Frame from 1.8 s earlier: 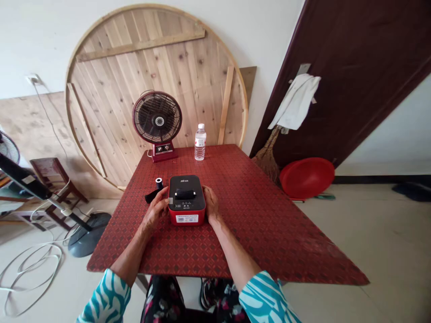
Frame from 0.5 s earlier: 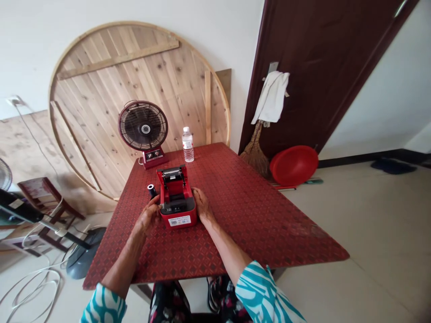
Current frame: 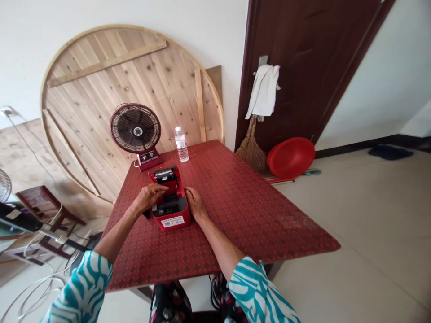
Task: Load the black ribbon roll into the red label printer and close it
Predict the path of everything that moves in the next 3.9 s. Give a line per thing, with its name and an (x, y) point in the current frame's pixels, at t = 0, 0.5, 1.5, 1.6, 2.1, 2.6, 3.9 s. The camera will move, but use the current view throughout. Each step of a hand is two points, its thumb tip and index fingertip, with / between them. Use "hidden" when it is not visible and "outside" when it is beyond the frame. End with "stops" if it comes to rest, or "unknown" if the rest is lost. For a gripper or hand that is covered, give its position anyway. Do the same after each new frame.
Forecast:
black ribbon roll with white core: (147, 193) (147, 193) (147, 193) (147, 193) (147, 193) (142, 187) (170, 200)
black ribbon roll with white core: (170, 198) (170, 195) (132, 191) (129, 195) (138, 205) stops
left hand: (164, 192)/(168, 190) (171, 200)/(175, 198) (135, 193)/(130, 183) (133, 197)/(129, 189) (141, 195)/(140, 187) (144, 189)/(143, 181) (166, 207)/(171, 204)
right hand: (187, 191)/(182, 189) (188, 191)/(182, 189) (188, 192)/(182, 189) (188, 192)/(183, 189) (187, 192)/(183, 190) (187, 191)/(182, 189) (185, 173)/(182, 168)

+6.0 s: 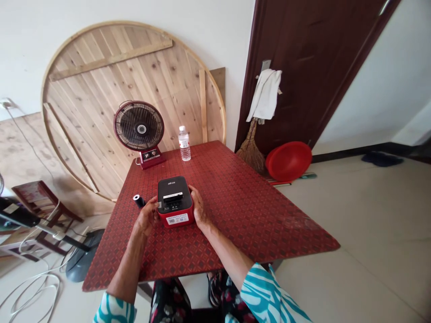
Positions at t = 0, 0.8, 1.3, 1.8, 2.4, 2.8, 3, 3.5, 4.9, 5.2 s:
black ribbon roll with white core: hidden (174, 197) (174, 197) (172, 194) (173, 194) (173, 192) (170, 188) (151, 184) hidden (151, 192)
black ribbon roll with white core: (138, 201) (138, 201) (138, 201) (138, 201) (138, 201) (138, 201) (138, 201) (138, 201) (167, 187) (173, 193)
left hand: (159, 205)/(161, 198) (159, 206)/(158, 197) (157, 202)/(155, 193) (173, 194)/(178, 194) (175, 196)/(179, 194) (175, 196)/(180, 192) (170, 191)/(172, 181) (149, 186)/(148, 182) (166, 193)/(167, 182) (174, 195)/(178, 193)

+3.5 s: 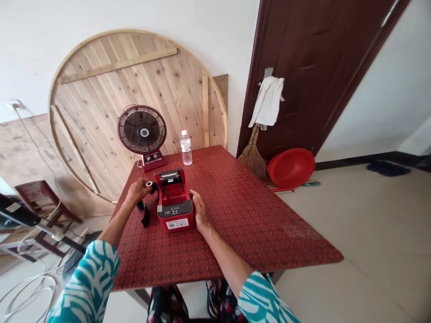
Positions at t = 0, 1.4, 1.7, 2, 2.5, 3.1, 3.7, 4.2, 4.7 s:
black ribbon roll with white core: (141, 205) (168, 191) (174, 197) (174, 200) (175, 203) hidden hidden hidden hidden
left hand: (150, 189)/(149, 185) (166, 197)/(168, 186) (174, 199)/(179, 197) (176, 197)/(179, 197) (171, 206)/(174, 206) (160, 205)/(164, 199) (153, 208)/(157, 198) (160, 208)/(161, 201) (161, 209)/(162, 200)
right hand: (195, 196)/(190, 190) (196, 195)/(190, 190) (195, 195)/(189, 190) (195, 195)/(190, 190) (190, 174)/(187, 170) (195, 193)/(186, 193) (196, 196)/(190, 190) (195, 198)/(190, 194) (195, 198)/(191, 194)

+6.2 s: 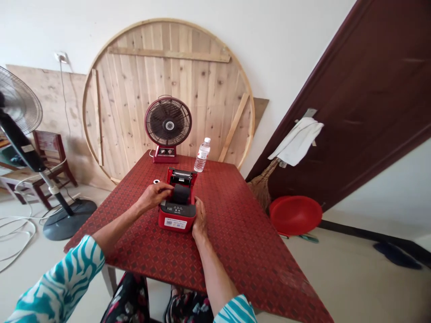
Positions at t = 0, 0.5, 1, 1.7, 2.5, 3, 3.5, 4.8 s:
black ribbon roll with white core: (157, 183) (157, 183) (157, 183) (157, 183) (157, 178) (181, 190) (178, 195) (178, 201)
black ribbon roll with white core: (181, 193) (180, 193) (179, 194) (164, 191) (147, 187) stops
right hand: (198, 202)/(193, 197) (197, 202)/(193, 197) (197, 202)/(193, 197) (197, 202)/(193, 197) (196, 201)/(192, 197) (196, 201)/(192, 196) (195, 201)/(191, 195) (202, 178)/(194, 177)

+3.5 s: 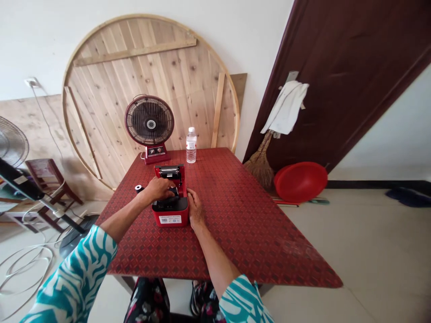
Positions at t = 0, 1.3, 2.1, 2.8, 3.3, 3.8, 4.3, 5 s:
left hand: (173, 194)/(175, 189) (168, 202)/(170, 200) (154, 199)/(163, 196) (136, 197)/(135, 190) (154, 198)/(153, 189) (155, 201)/(159, 192) (156, 202)/(159, 193) (152, 198)/(153, 189)
right hand: (189, 194)/(186, 189) (189, 171)/(183, 171) (191, 194)/(183, 193) (194, 192)/(189, 189) stops

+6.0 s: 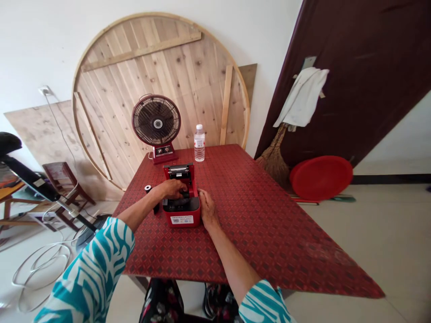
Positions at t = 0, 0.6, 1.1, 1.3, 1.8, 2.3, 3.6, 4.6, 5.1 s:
black ribbon roll with white core: (181, 193) (164, 173) (158, 182) (157, 184) stops
black ribbon roll with white core: (148, 190) (148, 190) (148, 190) (148, 190) (146, 191) (175, 185) (171, 199) hidden hidden
left hand: (181, 198)/(187, 196) (167, 181)/(170, 167) unknown

